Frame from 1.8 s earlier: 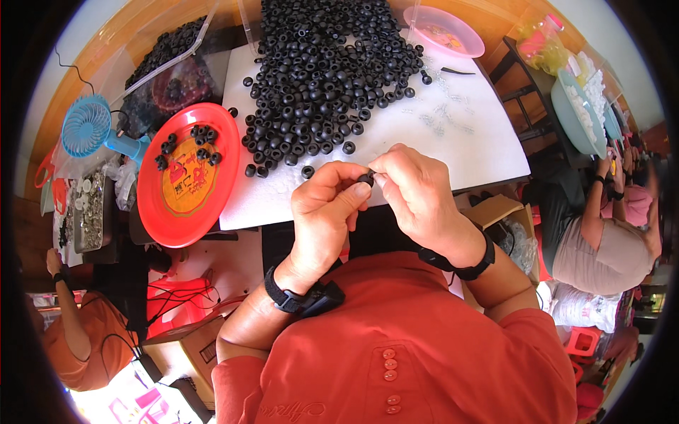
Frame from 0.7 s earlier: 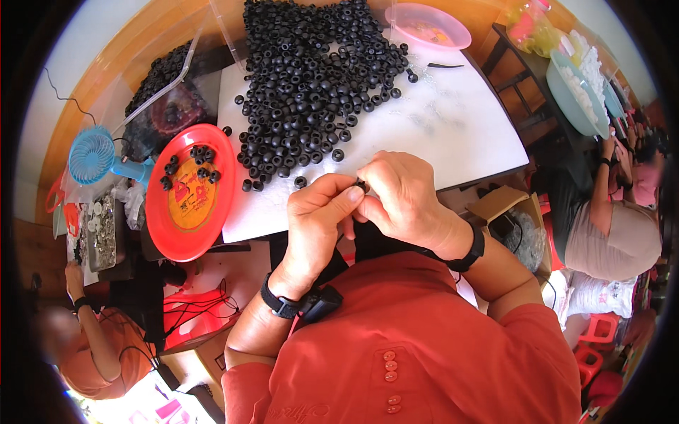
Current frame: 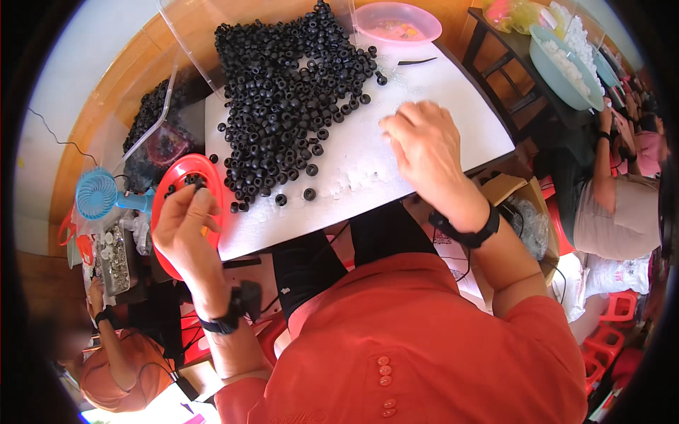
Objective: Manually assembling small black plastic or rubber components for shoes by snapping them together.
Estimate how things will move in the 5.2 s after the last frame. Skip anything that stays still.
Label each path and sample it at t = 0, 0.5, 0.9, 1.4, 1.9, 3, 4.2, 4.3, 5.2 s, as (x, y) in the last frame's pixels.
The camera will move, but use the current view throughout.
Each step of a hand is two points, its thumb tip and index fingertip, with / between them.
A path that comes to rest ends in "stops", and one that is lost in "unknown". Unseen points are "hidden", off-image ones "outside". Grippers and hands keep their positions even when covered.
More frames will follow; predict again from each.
black round plastic bead: (309, 194) (309, 194) (314, 195) (320, 197) (326, 198) (323, 195) (319, 203) (320, 201) (308, 200)
small black plastic plug: hidden hidden hidden hidden hidden hidden (367, 140) (379, 147) hidden
left hand: (209, 192)/(208, 185) (298, 213)/(294, 198) (309, 198)/(306, 188) (315, 198)/(314, 187) (324, 203)/(326, 190) (319, 196)/(325, 186) (316, 205)/(322, 192) (316, 204)/(322, 190) (301, 203)/(311, 188)
right hand: (391, 140)/(390, 138) (366, 133)/(365, 129) (376, 149)/(376, 146) (396, 142)/(384, 135) (380, 149)/(378, 147) (320, 173)/(327, 175) (369, 143)/(371, 140) (383, 146)/(383, 143) (382, 146)/(382, 143)

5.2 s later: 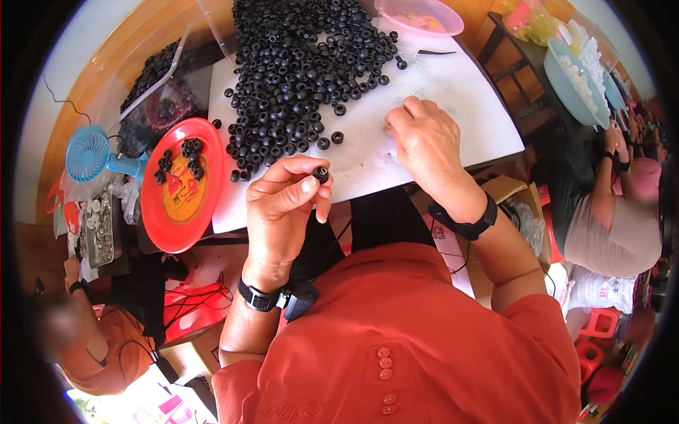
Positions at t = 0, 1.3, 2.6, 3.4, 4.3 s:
black round plastic bead: (320, 174) (358, 146) (371, 154) (367, 156) (370, 162)
small black plastic plug: hidden hidden (380, 132) (372, 149) hidden
left hand: (313, 177)/(324, 162) (348, 148)/(360, 137) (366, 156)/(372, 146) (363, 158)/(368, 149) (364, 159)/(368, 154)
right hand: (395, 130)/(397, 128) (393, 127)/(395, 123) (386, 133)/(391, 130) (384, 158)/(383, 149) (377, 173)/(388, 167)

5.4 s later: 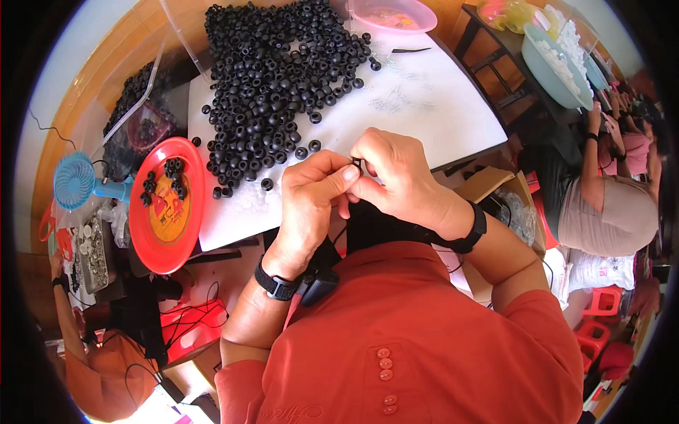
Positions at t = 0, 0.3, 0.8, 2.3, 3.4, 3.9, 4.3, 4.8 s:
black round plastic bead: (356, 166) (359, 169) (362, 173) (383, 157) (365, 156) (355, 152) (354, 155) (344, 164)
left hand: (352, 165)/(358, 172) (353, 167)/(359, 174) (360, 168)/(365, 176) (370, 171)/(383, 156) (362, 157)/(367, 149) (351, 155)/(354, 140) (350, 161)/(355, 139) (340, 172)/(337, 142)
right hand: (353, 178)/(367, 167) (353, 177)/(368, 173) (354, 176)/(372, 170) (386, 163)/(396, 149) (372, 162)/(380, 155) (394, 143)/(394, 135) (369, 161)/(371, 149) (364, 168)/(355, 151)

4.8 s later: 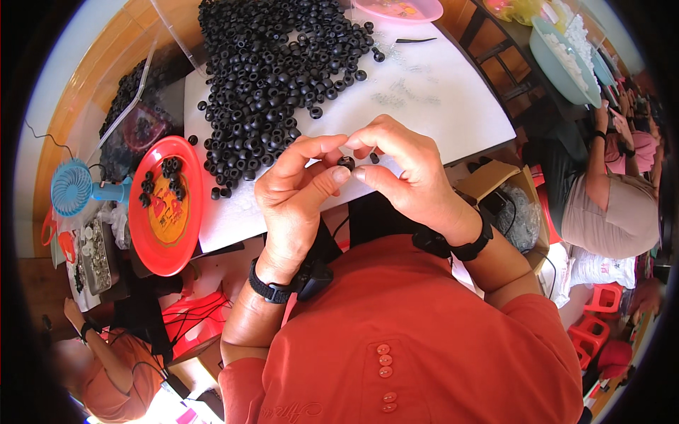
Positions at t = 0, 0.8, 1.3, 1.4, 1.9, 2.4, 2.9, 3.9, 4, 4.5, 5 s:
black round plastic bead: (346, 163) (341, 172) (332, 180) (333, 178) (334, 176) (332, 178) (330, 176) (332, 174) (337, 176) (325, 165) (330, 164)
small black plastic plug: (373, 158) (373, 157) (373, 156) (373, 158) (372, 161) (374, 155) hidden hidden hidden hidden (346, 140)
left hand: (342, 171)/(338, 141) (341, 179)/(342, 160) (332, 188)/(333, 169) (331, 188)/(332, 168) (329, 184)/(333, 164) (328, 185)/(333, 167) (326, 182)/(331, 164) (329, 181)/(334, 162) (333, 182)/(338, 163) (317, 169)/(330, 153) (322, 168)/(331, 154)
right hand: (367, 167)/(357, 150) (367, 168)/(372, 164) (383, 155)/(383, 151) (382, 158)/(381, 153) (381, 161)/(380, 159) (385, 157)/(383, 153) (383, 146)/(374, 139) (376, 143)/(371, 137) (373, 147)/(368, 140) (373, 143)/(370, 139) (349, 147)/(356, 139)

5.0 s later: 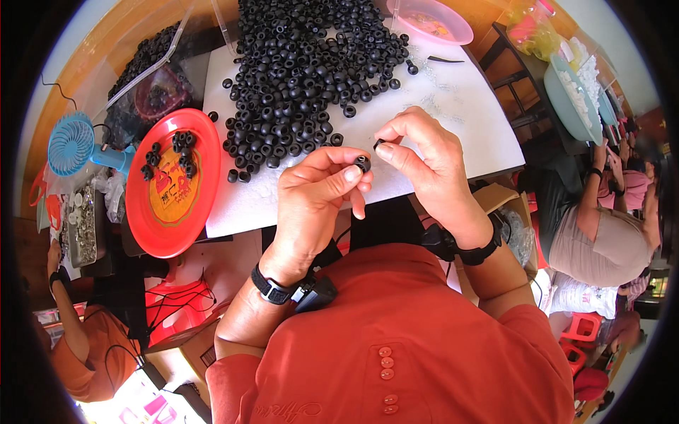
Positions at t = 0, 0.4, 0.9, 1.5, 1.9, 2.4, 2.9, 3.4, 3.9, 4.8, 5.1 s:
black round plastic bead: (362, 163) (363, 166) (367, 171) (364, 167) (398, 161) (396, 154) (399, 153) (368, 169) (365, 175) (363, 172) (374, 175)
small black plastic plug: (379, 143) (370, 157) (374, 164) (369, 160) hidden hidden hidden (372, 165) (375, 167) stops
left hand: (354, 166)/(363, 153) (360, 169)/(365, 157) (363, 172)/(367, 163) (357, 169)/(362, 159) (389, 170)/(391, 163) (387, 162)/(386, 159) (391, 161)/(389, 159) (365, 176)/(366, 166) (364, 177)/(365, 166) (360, 169)/(365, 162) (371, 174)/(378, 176)
right hand: (382, 150)/(391, 143) (374, 158)/(383, 156) (388, 167)/(387, 162) (376, 165)/(370, 157) (406, 158)/(400, 152) (406, 149)/(402, 142) (411, 152)/(407, 144) (391, 170)/(379, 160) (386, 172)/(391, 170) (365, 178)/(379, 172) (376, 178)/(394, 170)

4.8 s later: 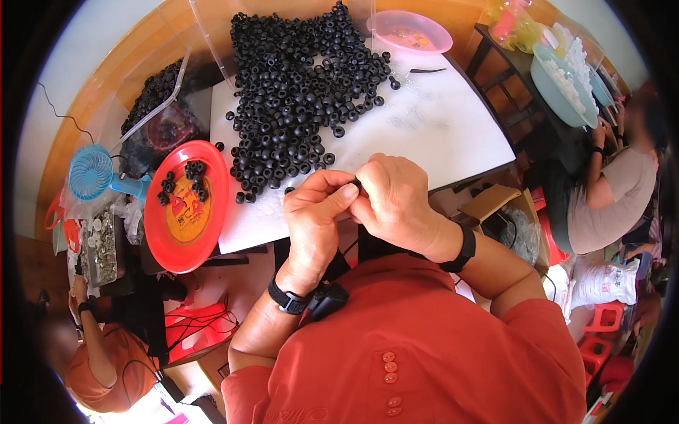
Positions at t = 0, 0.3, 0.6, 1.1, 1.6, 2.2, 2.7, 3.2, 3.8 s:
black round plastic bead: (355, 185) (366, 187) (355, 185) (338, 183) (206, 207) stops
black round plastic bead: (290, 191) (290, 191) (290, 191) (290, 191) (290, 191) (301, 195) (302, 194) (315, 192) (327, 196)
left hand: (349, 183)/(354, 176) (360, 186)/(368, 188) (361, 192)/(367, 198) (327, 191)/(332, 195) (267, 209)/(260, 198) (297, 202)/(295, 191) (301, 199)/(298, 190) (310, 199)/(309, 190) (321, 202)/(325, 190)
right hand: (356, 190)/(366, 184) (365, 189)/(379, 180) (358, 200)/(376, 196) (370, 194)/(380, 172) (419, 163)/(425, 156) (415, 121)/(412, 117) (394, 104)/(392, 103) (395, 109)/(393, 109) (389, 124)/(376, 123)

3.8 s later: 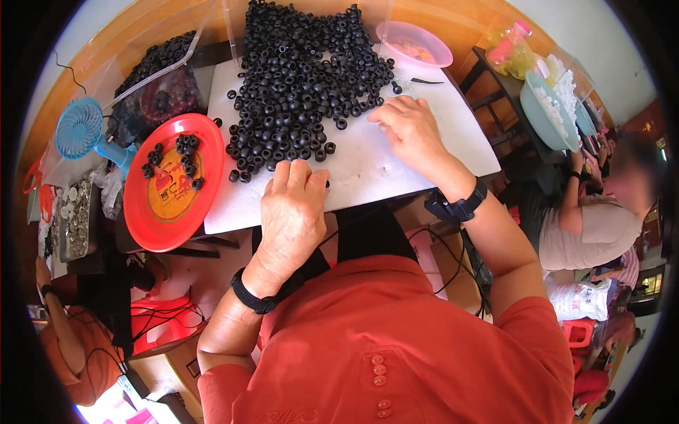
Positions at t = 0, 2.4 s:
right hand: (389, 126)/(378, 123) (334, 170)/(333, 165)

